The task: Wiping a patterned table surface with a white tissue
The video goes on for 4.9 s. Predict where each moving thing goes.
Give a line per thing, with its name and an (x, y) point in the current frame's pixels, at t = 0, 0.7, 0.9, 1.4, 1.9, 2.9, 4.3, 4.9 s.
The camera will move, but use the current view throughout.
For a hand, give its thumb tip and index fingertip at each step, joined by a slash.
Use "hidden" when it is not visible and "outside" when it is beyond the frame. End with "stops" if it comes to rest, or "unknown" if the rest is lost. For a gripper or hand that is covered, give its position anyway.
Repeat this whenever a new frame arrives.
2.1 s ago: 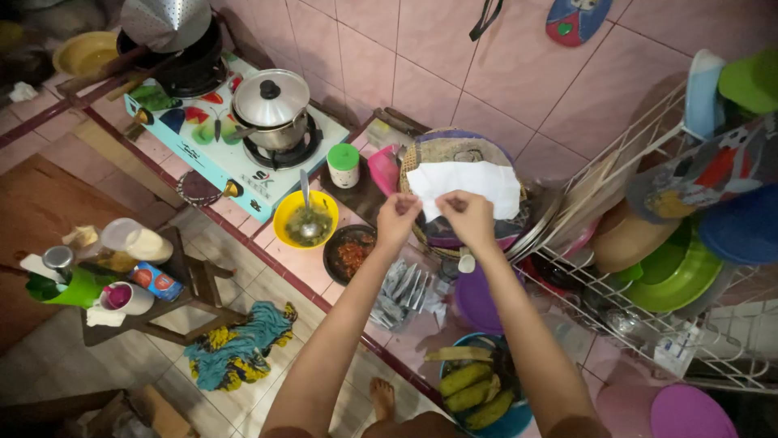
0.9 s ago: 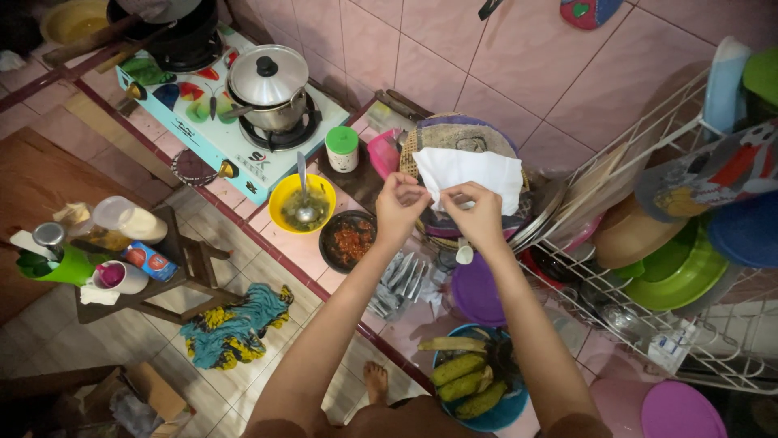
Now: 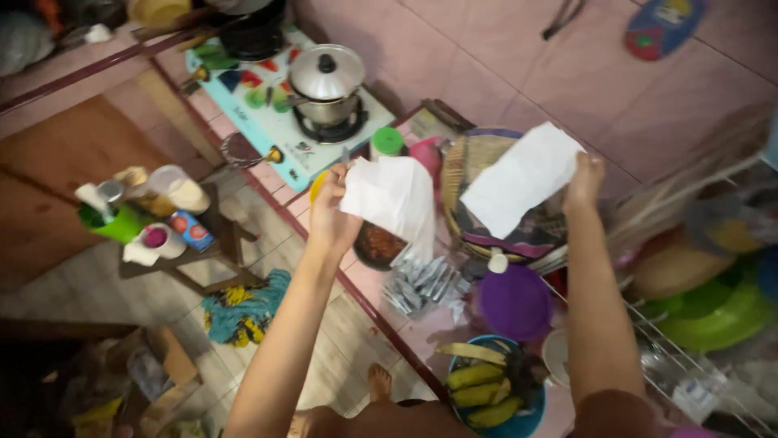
white tissue: (391, 198) (256, 289) (220, 301) (144, 367) outside outside outside outside
white tissue: (523, 178) (465, 214) hidden hidden hidden hidden hidden hidden
left hand: (346, 190)/(343, 170) (211, 279)/(208, 268) (167, 308)/(205, 300) (128, 386)/(91, 389) outside outside outside outside
right hand: (573, 148)/(578, 152) (256, 286)/(234, 227) (217, 277)/(205, 264) (132, 355)/(135, 342) outside outside outside outside

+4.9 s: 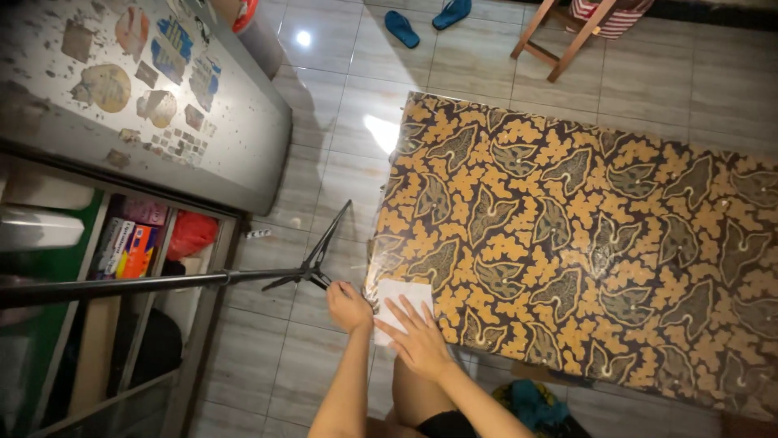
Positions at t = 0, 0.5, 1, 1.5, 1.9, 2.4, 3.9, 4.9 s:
white tissue: (402, 310) (409, 266) (444, 271) (429, 293) (615, 350) (565, 330) (627, 362) (627, 354)
left hand: (342, 284)/(344, 284) (339, 281)/(346, 285) (331, 330)/(336, 328) (369, 348)/(373, 349) (401, 351)/(402, 349) (399, 369)/(400, 363) (433, 335)/(438, 333) (464, 301)/(454, 278)
right hand: (389, 342)/(373, 320) (394, 274)/(398, 246) (408, 287)/(417, 254) (408, 318)/(401, 285) (577, 349)/(589, 321) (531, 321)/(553, 303) (584, 360)/(634, 352) (593, 361)/(623, 343)

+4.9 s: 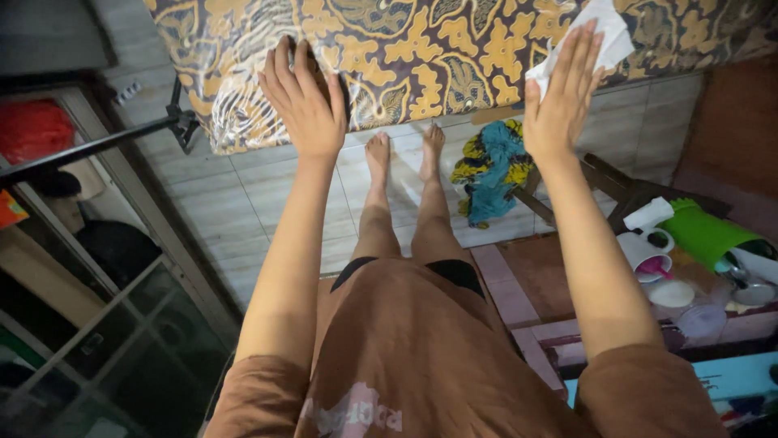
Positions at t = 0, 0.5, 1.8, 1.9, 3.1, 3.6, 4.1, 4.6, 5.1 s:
white tissue: (582, 47) (583, 42) (580, 42) (579, 40) (492, 30) (651, 13) (472, 90) (441, 89) (445, 75)
left hand: (331, 74)/(305, 43) (351, 134)/(349, 126) (413, 240)/(397, 215) (410, 233)/(396, 210) (343, 52)/(327, 11) (353, 50)/(319, 14) stops
right hand: (535, 80)/(578, 32) (535, 77)/(578, 30) (529, 74)/(574, 28) (529, 72)/(573, 27) (451, 84)/(459, 28) (602, 33)/outside (455, 143)/(447, 91) (415, 139)/(416, 89) (416, 127)/(419, 76)

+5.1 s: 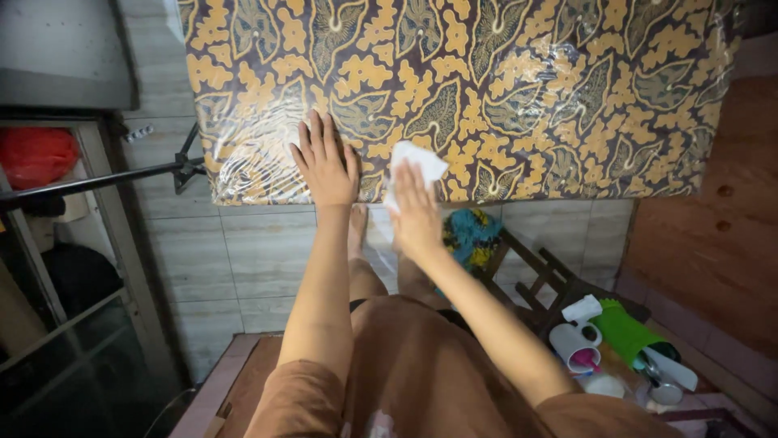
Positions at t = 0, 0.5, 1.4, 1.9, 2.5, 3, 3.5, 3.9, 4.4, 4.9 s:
white tissue: (415, 172) (514, 172) (268, 162) (308, 169) (437, 172) (435, 179) (406, 184) (344, 177) (346, 179) (385, 172)
left hand: (349, 145)/(327, 116) (328, 164)/(305, 136) (258, 249)/(245, 225) (340, 227)/(344, 239) (383, 287)/(392, 266) (397, 246)/(400, 228) (397, 246)/(398, 229) (396, 236)/(392, 225) (396, 243)/(395, 231) (279, 227)/(261, 214)
right hand: (387, 206)/(395, 169) (480, 190)/(507, 159) (253, 199)/(245, 158) (302, 203)/(288, 166) (415, 200)/(425, 161) (412, 204)/(422, 165) (387, 209)/(392, 172) (331, 212)/(326, 173) (334, 215)/(328, 176) (377, 201)/(369, 166)

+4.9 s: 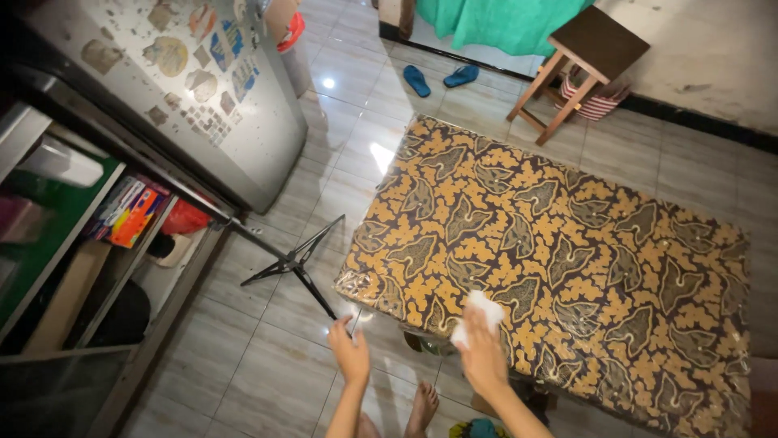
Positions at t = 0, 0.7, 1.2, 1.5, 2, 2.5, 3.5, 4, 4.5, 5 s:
white tissue: (478, 318) (550, 340) (537, 320) (535, 315) (532, 317) (531, 316) (532, 317) (534, 317) (536, 317) (547, 322)
left hand: (359, 334)/(351, 317) (375, 275)/(367, 264) (380, 272)/(369, 265) (377, 306)/(367, 290) (403, 423)/(395, 400) (409, 404)/(415, 393) (450, 408)/(450, 407) (356, 425)/(352, 430) outside (375, 437)/outside
right hand: (463, 339)/(467, 309) (522, 337)/(544, 320) (506, 328)/(526, 305) (508, 322)/(525, 303) (509, 322)/(525, 303) (508, 323)/(525, 303) (508, 322)/(525, 303) (507, 324)/(525, 304) (506, 323)/(525, 302) (518, 339)/(534, 312)

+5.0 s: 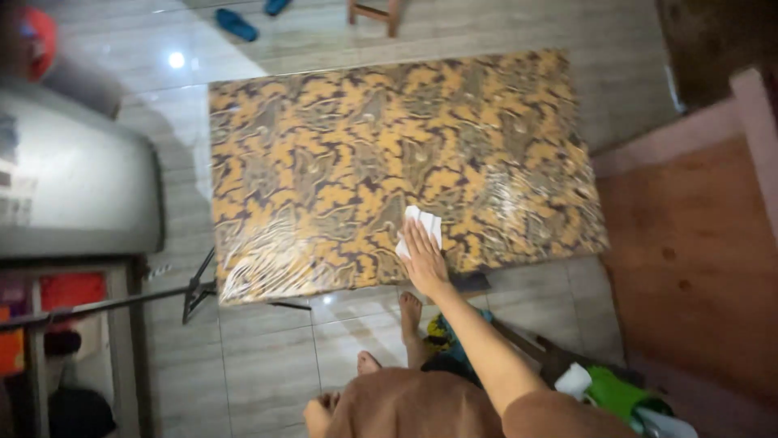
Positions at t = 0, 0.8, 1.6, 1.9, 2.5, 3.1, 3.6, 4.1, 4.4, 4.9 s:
white tissue: (419, 231) (574, 229) (534, 226) (414, 253) (426, 167) (256, 174) (330, 116) (189, 173) (250, 128) (248, 86)
left hand: (338, 395)/(339, 402) (327, 353)/(329, 356) (335, 362)/(335, 370) (311, 325)/(299, 309) (294, 241)/(277, 217) (296, 247)/(280, 225) (291, 245)/(275, 219) (293, 248)/(278, 223) stops
right hand: (403, 259)/(405, 229) (547, 239)/(564, 212) (512, 232)/(532, 211) (411, 273)/(402, 244) (412, 183)/(424, 158) (274, 176)/(272, 152) (324, 132)/(329, 107) (201, 180)/(181, 160) (249, 134)/(254, 126) (258, 105)/(251, 80)

